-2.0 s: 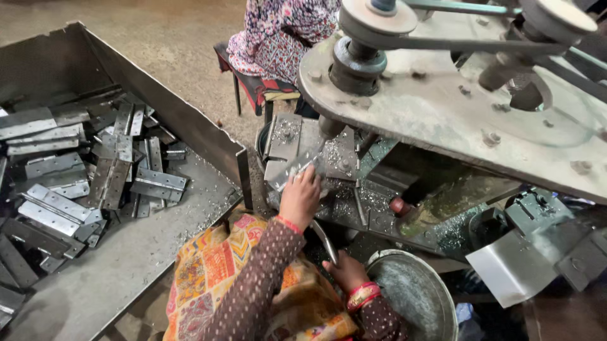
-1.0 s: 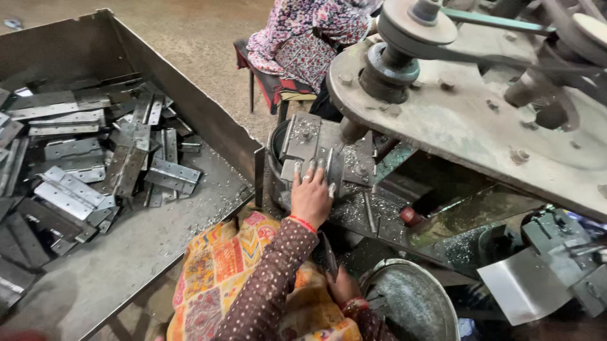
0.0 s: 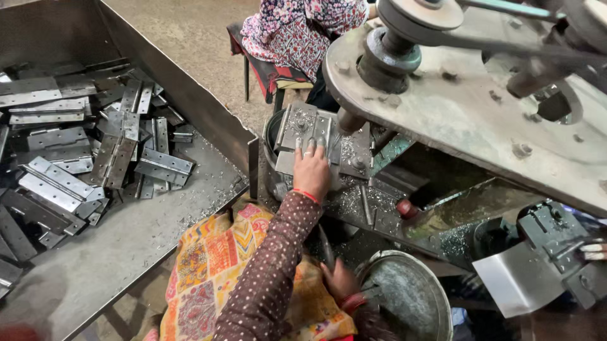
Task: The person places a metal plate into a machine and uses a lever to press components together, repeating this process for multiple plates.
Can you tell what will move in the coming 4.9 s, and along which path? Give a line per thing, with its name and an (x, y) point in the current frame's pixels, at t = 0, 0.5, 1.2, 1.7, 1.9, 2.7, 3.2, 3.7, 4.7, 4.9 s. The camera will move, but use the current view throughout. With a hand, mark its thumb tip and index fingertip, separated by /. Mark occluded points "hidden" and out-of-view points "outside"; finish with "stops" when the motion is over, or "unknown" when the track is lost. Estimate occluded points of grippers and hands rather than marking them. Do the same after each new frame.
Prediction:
bent metal lever handle: (326, 246) (327, 242) (338, 237) (345, 243) (342, 243) (336, 239) (336, 239) (331, 242) stops
steel hinge plate: (325, 137) (319, 133) (329, 126) (329, 126) (329, 126) (329, 126) (329, 126) hidden hidden hidden
steel hinge plate: (163, 167) (163, 167) (163, 167) (173, 174) (171, 193) (308, 164) (327, 153) (326, 156) (327, 158) (329, 161)
left hand: (326, 165)/(324, 161) (317, 159)/(315, 155) (193, 158)/(192, 139) (161, 160)/(165, 156) (155, 192)/(156, 174) (322, 184)/(301, 160) (329, 168)/(322, 155) (328, 173)/(322, 163) (327, 180)/(322, 172) (327, 188)/(323, 176)
right hand: (322, 265)/(336, 264) (325, 261)/(336, 263) (335, 256)/(346, 255) (337, 259)/(344, 258) (340, 262)/(348, 265) (331, 259)/(344, 259) (332, 257)/(346, 257) (328, 259)/(339, 259) stops

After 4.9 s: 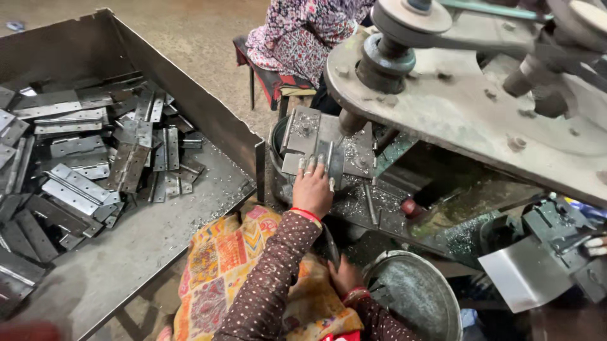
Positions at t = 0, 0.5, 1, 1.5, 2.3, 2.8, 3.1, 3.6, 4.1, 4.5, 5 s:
steel hinge plate: (328, 161) (326, 156) (326, 147) (327, 147) (328, 133) (326, 152) (330, 184) (311, 160) (322, 171) (324, 162) (325, 156)
left hand: (327, 187)/(323, 175) (323, 180)/(322, 172) (325, 164)/(321, 156) (324, 175)/(321, 171) (326, 155)/(324, 154) (327, 188)/(322, 184) (332, 206)/(332, 198) (339, 179)/(339, 170) (334, 195)/(322, 182) (323, 186)/(321, 180) (323, 176)/(319, 165)

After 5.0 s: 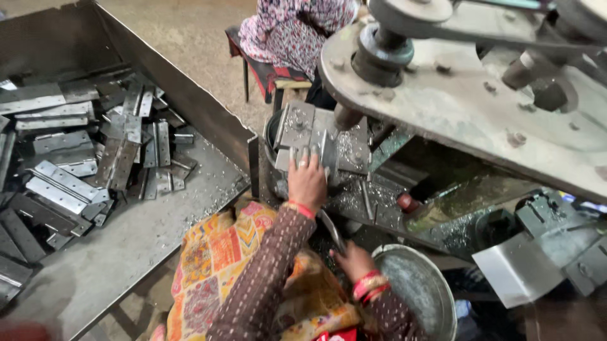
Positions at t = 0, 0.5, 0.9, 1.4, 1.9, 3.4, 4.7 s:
bent metal lever handle: (334, 233) (331, 240) (331, 241) (328, 244) (334, 234) (349, 237) (341, 234)
steel hinge plate: (322, 152) (323, 147) (325, 140) (326, 137) (325, 132) (329, 124) (329, 124)
steel hinge plate: (157, 145) (157, 145) (157, 145) (157, 145) (157, 145) (149, 152) (312, 163)
left hand: (320, 172)/(316, 162) (321, 173)/(319, 163) (323, 167)/(320, 162) (323, 166)/(321, 163) (322, 162)/(320, 158) (166, 165)/(163, 163) (296, 182)/(290, 157)
right hand: (333, 253)/(347, 251) (328, 258)/(339, 257) (330, 266)/(327, 256) (324, 259)/(336, 260) (333, 253)/(346, 252) (339, 249)/(349, 249) (339, 251)/(351, 252)

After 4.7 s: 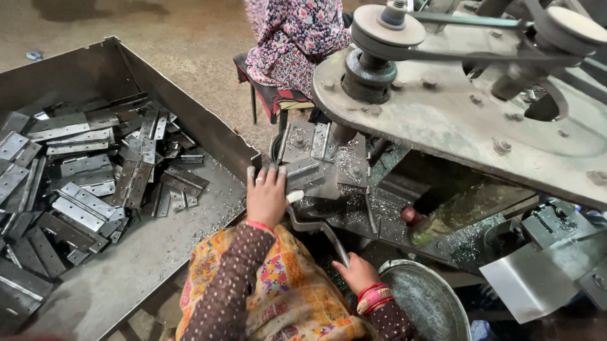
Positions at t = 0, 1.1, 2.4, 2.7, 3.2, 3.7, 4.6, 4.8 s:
bent metal lever handle: (338, 246) (339, 251) (334, 256) (331, 262) (334, 266) (329, 259) (334, 258) (337, 251)
steel hinge plate: (300, 174) (319, 189) (318, 172) (318, 172) (321, 166) (320, 151) (325, 145) (324, 159)
left hand: (288, 193)/(282, 170) (329, 216)/(331, 201) (317, 195)/(314, 184) (316, 199)/(314, 185) (322, 189)/(316, 178) (320, 175)/(318, 169) (322, 167)/(319, 165) (323, 189)/(321, 188)
right hand: (335, 263)/(348, 264) (334, 265)/(348, 267) (332, 273)/(345, 270) (328, 277)/(340, 277) (328, 280)/(340, 274) (325, 274)/(338, 271) (331, 274)/(342, 274) (333, 271)/(347, 271)

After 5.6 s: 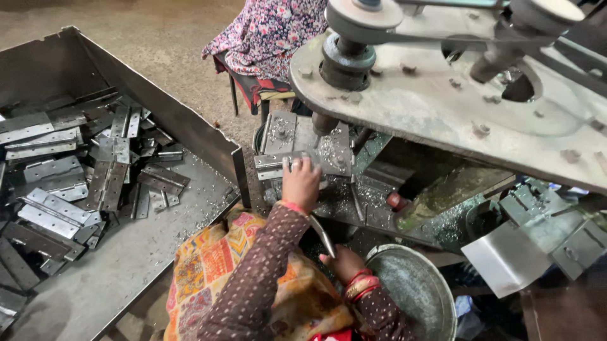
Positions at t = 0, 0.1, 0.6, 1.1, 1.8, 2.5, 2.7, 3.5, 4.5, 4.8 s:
bent metal lever handle: (324, 239) (325, 239) (326, 240) (325, 239) (323, 236) (324, 241) (320, 244) (322, 246) (345, 238) (341, 244)
steel hinge plate: (286, 165) (283, 164) (295, 173) (306, 161) (304, 157) (305, 146) (306, 140) (304, 131) (308, 128) (308, 128)
dark steel hinge plate: (106, 186) (106, 186) (106, 186) (106, 186) (106, 186) (106, 186) (106, 186) (106, 186) (85, 183) (133, 199)
left hand: (319, 178)/(316, 159) (307, 173)/(304, 152) (308, 198)/(294, 178) (306, 179)/(302, 169) (304, 179)/(297, 167) (306, 170)/(303, 165) (306, 169)/(302, 165) (303, 162)/(301, 157) (103, 196)/(91, 187) (136, 209)/(136, 210)
right hand: (322, 257)/(333, 256) (322, 256)/(334, 255) (322, 259)/(335, 260) (322, 258)/(334, 257) (324, 257)/(337, 256) (323, 261)/(334, 261) (317, 260)/(328, 259) (318, 264)/(329, 260) (339, 260)/(348, 259) (337, 259)/(346, 255)

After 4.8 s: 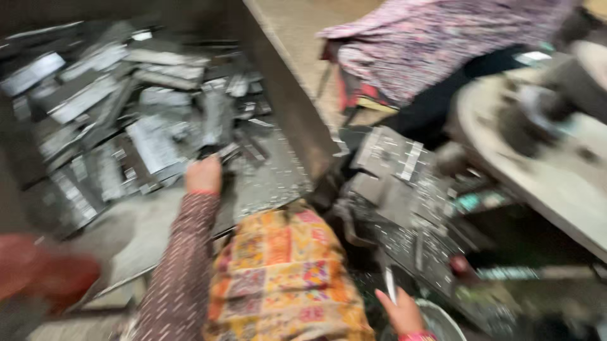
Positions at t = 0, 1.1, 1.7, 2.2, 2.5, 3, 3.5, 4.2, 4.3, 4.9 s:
bent metal lever handle: (388, 278) (378, 268) (363, 274) (364, 276) (368, 271) (369, 272) (364, 277) (365, 276) (370, 273) (380, 274)
dark steel hinge plate: (218, 154) (417, 197) (419, 200) (420, 189) (422, 192) (424, 182) (423, 184) (425, 171) (422, 176) (474, 235)
left hand: (213, 163)/(213, 164) (403, 204)/(392, 185) (391, 211)/(387, 200) (402, 200)/(394, 185) (392, 209)/(389, 199) (398, 198)/(394, 187) (395, 204)/(392, 191) (395, 186)/(391, 183) (394, 194)/(389, 190) (427, 224)/(432, 218)
right hand: (379, 292)/(387, 291) (370, 286)/(384, 290) (357, 290)/(370, 287) (358, 289)/(369, 293) (362, 290)/(374, 296) (361, 287)/(370, 292) (358, 292)/(367, 295) (358, 293)/(368, 298) (363, 295)/(375, 304) (371, 290)/(381, 295)

